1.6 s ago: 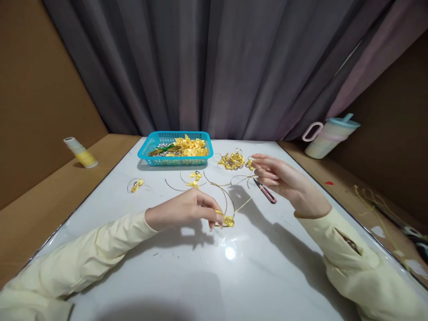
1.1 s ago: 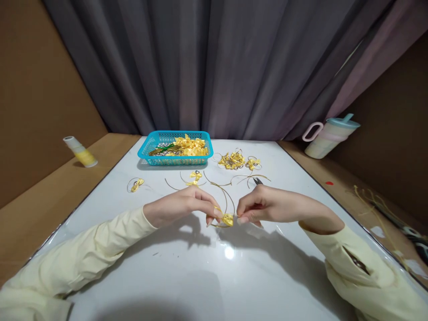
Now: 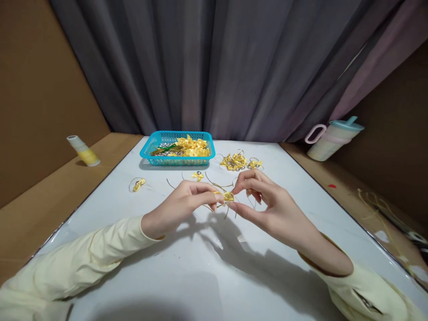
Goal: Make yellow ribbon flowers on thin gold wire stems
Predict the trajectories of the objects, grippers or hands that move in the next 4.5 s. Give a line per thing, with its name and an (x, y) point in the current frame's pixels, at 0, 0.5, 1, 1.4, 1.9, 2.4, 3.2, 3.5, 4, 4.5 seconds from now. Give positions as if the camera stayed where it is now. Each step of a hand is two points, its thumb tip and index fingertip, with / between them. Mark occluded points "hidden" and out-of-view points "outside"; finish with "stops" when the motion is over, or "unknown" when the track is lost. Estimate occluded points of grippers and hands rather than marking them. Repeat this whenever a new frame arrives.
yellow ribbon flower: (228, 197) (226, 199) (226, 195) (225, 194) (225, 194) (225, 197) (224, 193) (222, 187) (225, 198) (229, 198)
thin gold thread: (226, 213) (226, 212) (226, 210) (226, 209) (225, 211) (225, 213) (226, 209) (228, 205) (230, 207) (236, 203)
left hand: (225, 195)/(218, 210) (225, 198)/(222, 210) (223, 197)/(221, 206) (220, 200)/(221, 204) (222, 193)/(220, 206) (221, 194)/(216, 211) (220, 197)/(221, 202) (218, 189)/(216, 199) (221, 195)/(219, 209) (224, 199)/(223, 210)
right hand: (230, 202)/(234, 197) (233, 207)/(235, 208) (230, 204)/(234, 205) (230, 207)/(235, 207) (234, 205)/(234, 197) (230, 201)/(230, 199) (231, 211)/(236, 207) (244, 202)/(239, 181) (246, 196)/(247, 209) (247, 201)/(239, 206)

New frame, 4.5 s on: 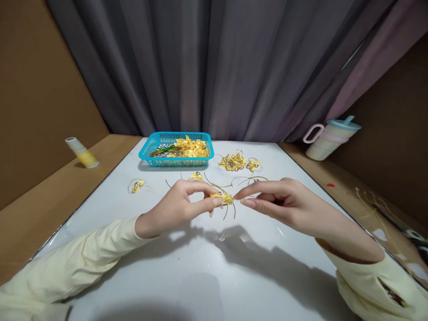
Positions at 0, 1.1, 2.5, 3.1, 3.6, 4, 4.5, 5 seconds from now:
yellow ribbon flower: (227, 199) (218, 186) (220, 194) (226, 210) (230, 206) (229, 205) (228, 208) (225, 208)
thin gold thread: (234, 203) (244, 203) (247, 194) (224, 222) (224, 221) (225, 216) (223, 221) (237, 228)
left hand: (223, 199)/(221, 210) (212, 193)/(214, 197) (217, 195)/(218, 202) (221, 203)/(214, 219) (225, 203)/(222, 219) (224, 204)/(218, 220) (222, 204)/(212, 211) (221, 204)/(214, 209)
right hand: (245, 202)/(237, 207) (267, 218)/(287, 236) (288, 195)/(298, 216) (249, 198)/(249, 191) (237, 211)/(230, 203) (242, 212)/(231, 199) (238, 214)/(236, 208) (240, 214)/(233, 211)

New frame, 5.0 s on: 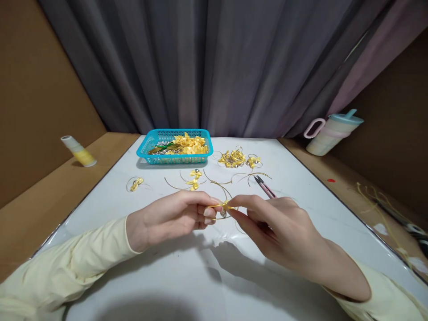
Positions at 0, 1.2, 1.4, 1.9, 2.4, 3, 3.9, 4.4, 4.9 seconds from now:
yellow ribbon flower: (224, 206) (224, 206) (226, 209) (228, 211) (226, 202) (200, 203) (205, 216) (205, 217) (206, 221)
thin gold thread: (237, 226) (242, 234) (247, 239) (255, 234) (261, 217) (222, 213) (234, 186) (249, 193) (216, 217)
left hand: (220, 202)/(212, 206) (229, 206)/(212, 213) (230, 210)/(217, 221) (231, 213)/(215, 219) (219, 197)/(214, 205) (196, 209)/(199, 211) (202, 218)/(199, 225) (201, 220)/(199, 226) (201, 223)/(200, 229)
right hand: (240, 212)/(232, 209) (236, 211)/(233, 214) (234, 211)/(236, 221) (236, 211)/(247, 220) (256, 194)/(260, 208) (253, 202)/(245, 203) (255, 174)/(252, 174) (267, 169)/(268, 165) (221, 212)/(217, 205)

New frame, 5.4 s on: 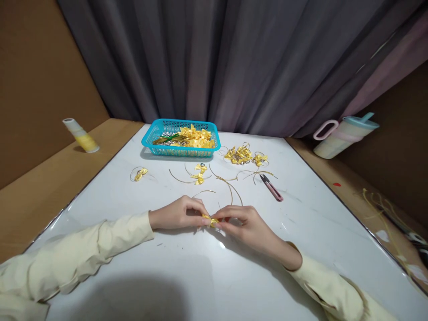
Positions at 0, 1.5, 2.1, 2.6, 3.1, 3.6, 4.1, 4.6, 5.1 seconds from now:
yellow ribbon flower: (213, 222) (213, 215) (212, 215) (213, 215) (216, 216) (216, 217) (221, 209) stops
left hand: (211, 223)/(207, 229) (214, 214)/(212, 227) (213, 213)/(213, 225) (214, 215)/(212, 227) (214, 217)/(214, 226) (214, 217)/(214, 227) (215, 206)/(218, 221) stops
right hand: (215, 224)/(210, 222) (222, 218)/(216, 218) (222, 218)/(215, 218) (223, 218)/(215, 219) (223, 217)/(217, 216) (221, 217)/(216, 217) (244, 211)/(233, 193) (227, 223)/(228, 237) (225, 221)/(227, 236)

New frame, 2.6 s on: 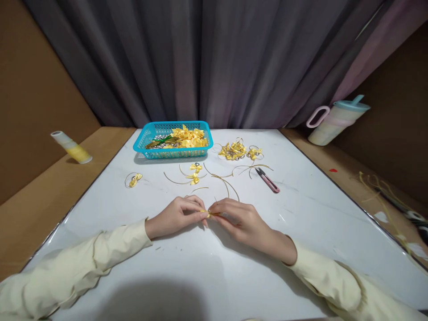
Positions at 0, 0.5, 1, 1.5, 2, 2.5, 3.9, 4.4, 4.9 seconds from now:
yellow ribbon flower: (207, 214) (211, 215) (210, 215) (214, 207) (216, 206) (216, 206) (214, 200) (216, 201) (214, 198)
left hand: (208, 214)/(208, 226) (208, 216)/(209, 225) (208, 216)/(209, 226) (208, 205)/(212, 220) (209, 205)/(214, 218) (211, 206)/(214, 219) (208, 200)/(216, 210) (208, 206)/(215, 215) (207, 202)/(213, 212)
right hand: (216, 216)/(208, 218) (216, 215)/(211, 215) (215, 215)/(211, 216) (236, 208)/(223, 191) (221, 221)/(223, 234) (219, 219)/(222, 234) (215, 213)/(215, 224) stops

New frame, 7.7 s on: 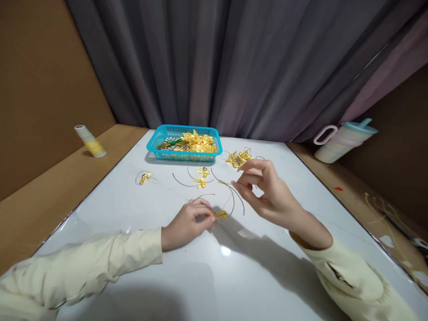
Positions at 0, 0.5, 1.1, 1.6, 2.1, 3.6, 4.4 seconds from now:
yellow ribbon flower: (221, 215) (222, 218) (221, 202) (220, 205) (217, 205) (217, 209) (217, 212)
thin gold thread: (226, 202) (241, 196) (226, 209) (231, 210) (226, 208) (243, 206) (248, 193)
left hand: (216, 216)/(216, 229) (218, 219)/(216, 233) (213, 200)/(213, 215) (213, 205)/(211, 219) (212, 207)/(210, 218) (213, 211)/(213, 218) (214, 212)/(212, 221)
right hand: (238, 185)/(242, 173) (255, 174)/(264, 156) (240, 188)/(231, 175) (242, 186)/(233, 174) (234, 196)/(227, 181) (265, 186)/(277, 170) (284, 163)/(296, 149)

